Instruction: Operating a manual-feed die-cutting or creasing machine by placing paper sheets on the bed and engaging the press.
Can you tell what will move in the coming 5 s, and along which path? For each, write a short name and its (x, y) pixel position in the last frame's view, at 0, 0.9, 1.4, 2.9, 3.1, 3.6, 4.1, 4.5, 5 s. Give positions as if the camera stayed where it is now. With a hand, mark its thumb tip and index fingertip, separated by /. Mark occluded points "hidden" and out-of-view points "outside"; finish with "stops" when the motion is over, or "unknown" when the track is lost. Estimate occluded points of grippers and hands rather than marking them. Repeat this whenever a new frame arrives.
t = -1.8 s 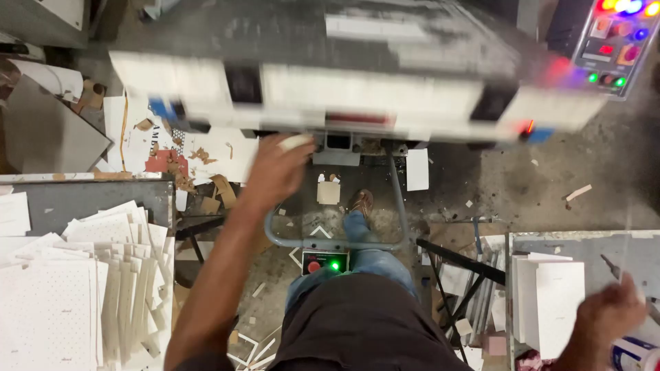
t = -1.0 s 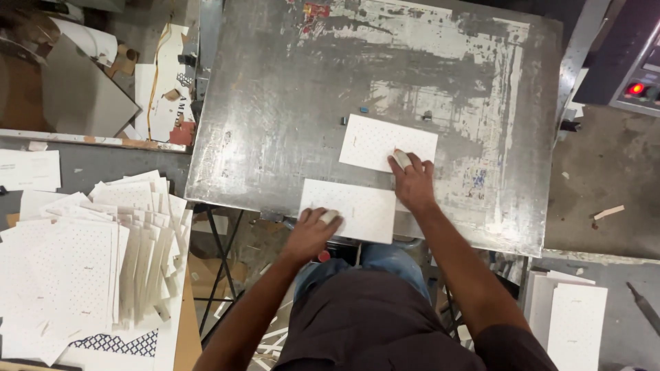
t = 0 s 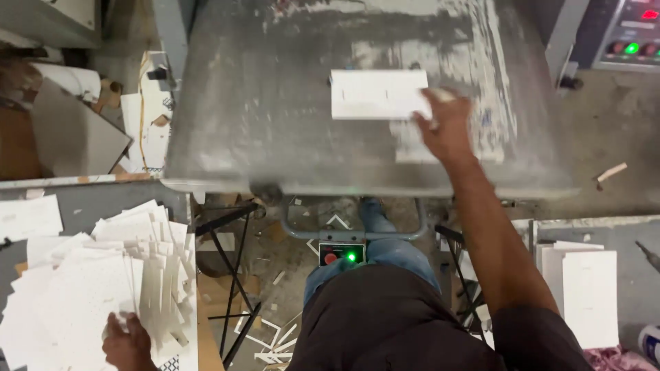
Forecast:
white dotted card: (101, 304) (83, 303) (83, 303) (83, 303) (83, 303) hidden hidden hidden hidden
white dotted card: (378, 94) hidden hidden (318, 212) (278, 209) (40, 292) (69, 305) (80, 298) (80, 298)
white dotted card: (590, 299) (592, 291) (636, 290) (367, 131) (367, 131) (367, 80) hidden hidden hidden
left hand: (128, 313)/(115, 313) (197, 238)/(187, 224) (249, 223)/(247, 208) (297, 232)/(311, 217) (258, 236)/(271, 216) (31, 337)/(35, 327) (111, 316)/(93, 325) (150, 265)/(140, 260) (204, 210)/(200, 197)
right hand: (417, 116)/(422, 91) (581, 313)/(575, 333) (632, 324)/(624, 326) (382, 155)/(371, 142) (383, 153)/(370, 139) (363, 95)/(372, 66) (482, 178)/(498, 164) (551, 311)/(561, 318) (549, 306)/(558, 312)

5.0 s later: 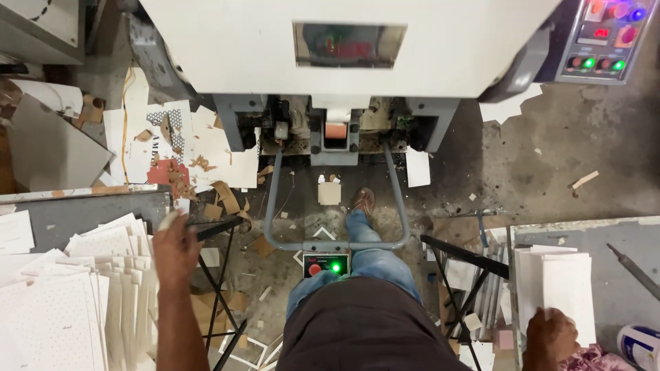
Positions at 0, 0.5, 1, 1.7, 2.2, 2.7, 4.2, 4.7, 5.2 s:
white dotted card: hidden (359, 106) (350, 196) (211, 220) (69, 332) (62, 322) stops
white dotted card: (568, 299) (592, 201) (376, 148) (354, 144) (354, 86) hidden (362, 132) (335, 212) (220, 222)
white dotted card: hidden hidden (567, 294) (567, 294) (567, 294) (567, 294) (532, 149) (368, 151) (359, 144)
left hand: (193, 228)/(189, 215) (354, 160)/(357, 135) (350, 246)/(340, 209) (195, 256)/(200, 237) (109, 345)/(108, 354) (114, 315)/(97, 320) (366, 176)/(358, 144) (314, 241)/(325, 221) (202, 256)/(209, 237)
right hand: (541, 313)/(550, 319) (604, 243)/(601, 239) (394, 174)/(382, 160) (371, 167)/(359, 154) (364, 108)/(371, 78) (496, 222)/(519, 205) (540, 184)/(538, 177) (378, 175)/(367, 160) (369, 167)/(357, 154)

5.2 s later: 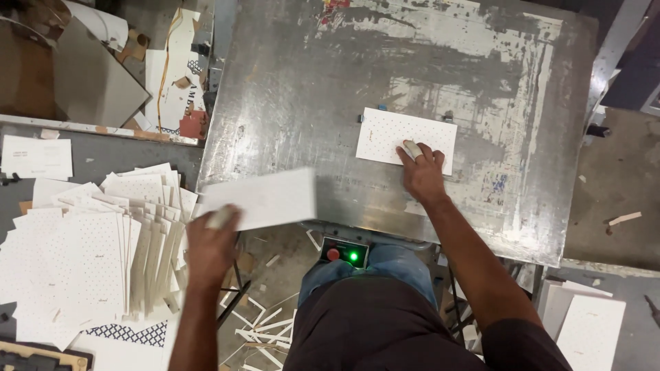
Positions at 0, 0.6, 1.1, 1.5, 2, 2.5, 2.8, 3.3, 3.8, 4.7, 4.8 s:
white dotted card: (257, 200) (88, 262) (97, 250) (97, 250) (97, 250) (97, 250) (97, 250) (97, 250) hidden hidden hidden
white dotted card: (406, 141) (433, 60) hidden hidden hidden (424, 107) (407, 152) (355, 210) (149, 195) (102, 259) (102, 259)
white dotted card: (591, 333) (591, 333) (591, 333) (595, 331) (603, 337) (650, 200) (485, 127) (411, 128) (407, 130) hidden hidden
left hand: (228, 225)/(238, 208) (123, 280)/(122, 280) (116, 272)/(103, 273) (173, 218)/(167, 212) (250, 183)/(253, 167) (408, 157)/(412, 123) (395, 205)/(390, 166) (325, 224)/(340, 211) (114, 244)/(125, 235) (116, 277)/(101, 280) (123, 259)/(109, 263)
right hand: (408, 166)/(399, 150) (416, 72)/(433, 38) (505, 197)/(512, 196) (549, 344)/(562, 354) (560, 348)/(567, 354) (626, 245)/(640, 236) (491, 158)/(483, 145) (420, 157)/(412, 142) (403, 157)/(413, 128) (521, 240)/(560, 233) (532, 288)/(576, 304)

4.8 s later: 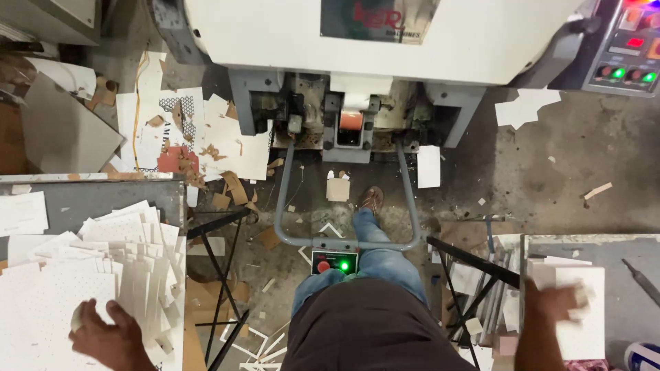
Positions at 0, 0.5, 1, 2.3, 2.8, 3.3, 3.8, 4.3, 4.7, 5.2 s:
white dotted card: hidden hidden (396, 17) (230, 209) (68, 314) (77, 310) stops
white dotted card: (581, 313) (599, 309) (657, 201) (377, 136) (381, 94) hidden hidden hidden (397, 66) (366, 197)
white dotted card: hidden hidden (578, 304) (578, 304) (578, 304) (578, 304) (582, 310) (634, 309) (626, 150) (389, 146)
left hand: (109, 305)/(95, 312) (176, 230)/(169, 224) (331, 151)/(340, 136) (205, 243)/(215, 227) (105, 341)/(103, 344) (87, 334)/(71, 345) (153, 257)/(143, 253) (263, 210)/(262, 195) (395, 134)/(399, 107) (361, 241)/(356, 206)
right hand: (522, 276)/(566, 285) (575, 324)/(573, 331) (642, 254)/(644, 240) (386, 167)/(383, 145) (388, 109)/(395, 85) (508, 201)/(536, 185) (554, 331)/(558, 333) (633, 317)/(632, 310) (618, 195)/(622, 179) (403, 172)/(392, 155)

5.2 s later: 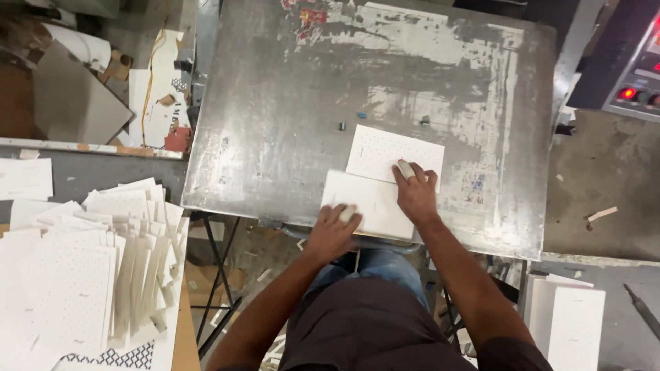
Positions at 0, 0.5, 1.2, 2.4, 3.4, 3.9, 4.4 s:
white dotted card: (367, 204) (290, 222) (56, 313) (74, 287) (74, 287) (74, 287) hidden
white dotted card: (396, 158) (384, 150) (387, 112) hidden (387, 157) (332, 220) (159, 219)
white dotted card: (575, 330) (575, 330) (575, 330) (582, 329) (451, 122) (387, 138) (384, 142)
left hand: (358, 247)/(356, 212) (268, 240)/(278, 224) (94, 326)/(95, 324) (182, 219)/(175, 201) (381, 207)/(374, 170) (306, 237)/(320, 222) (125, 261)/(131, 249)
right hand: (407, 182)/(397, 165) (397, 173)/(388, 158) (382, 114)/(394, 91) (553, 343)/(555, 345) (454, 158)/(449, 143) (396, 166)/(389, 153) (383, 174)/(384, 152)

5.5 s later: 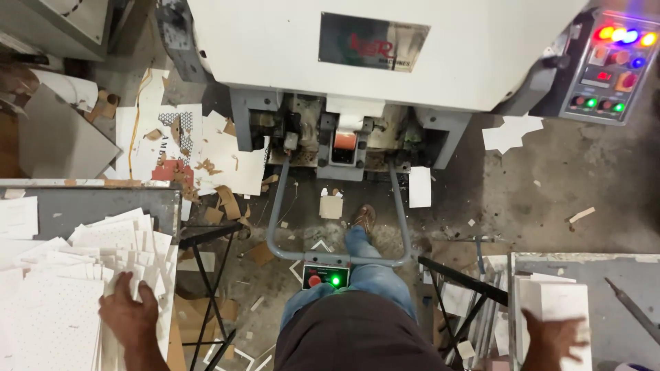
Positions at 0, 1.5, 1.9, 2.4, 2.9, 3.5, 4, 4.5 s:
white dotted card: hidden (375, 171) (335, 229) (167, 241) (76, 329) (69, 322) stops
white dotted card: (565, 322) (447, 139) (379, 159) (376, 160) (384, 106) hidden hidden hidden
left hand: (141, 283)/(128, 274) (373, 226)/(362, 189) (312, 256)/(323, 237) (142, 279)/(151, 266) (104, 342)/(95, 341) (140, 296)/(127, 286) (196, 261)/(188, 243) (281, 201)/(289, 186)
right hand: (520, 307)/(574, 314) (463, 168)/(458, 156) (390, 184)/(381, 171) (385, 185)/(376, 170) (392, 133)/(400, 108) (523, 295)/(578, 303) (537, 336)/(551, 339) unknown

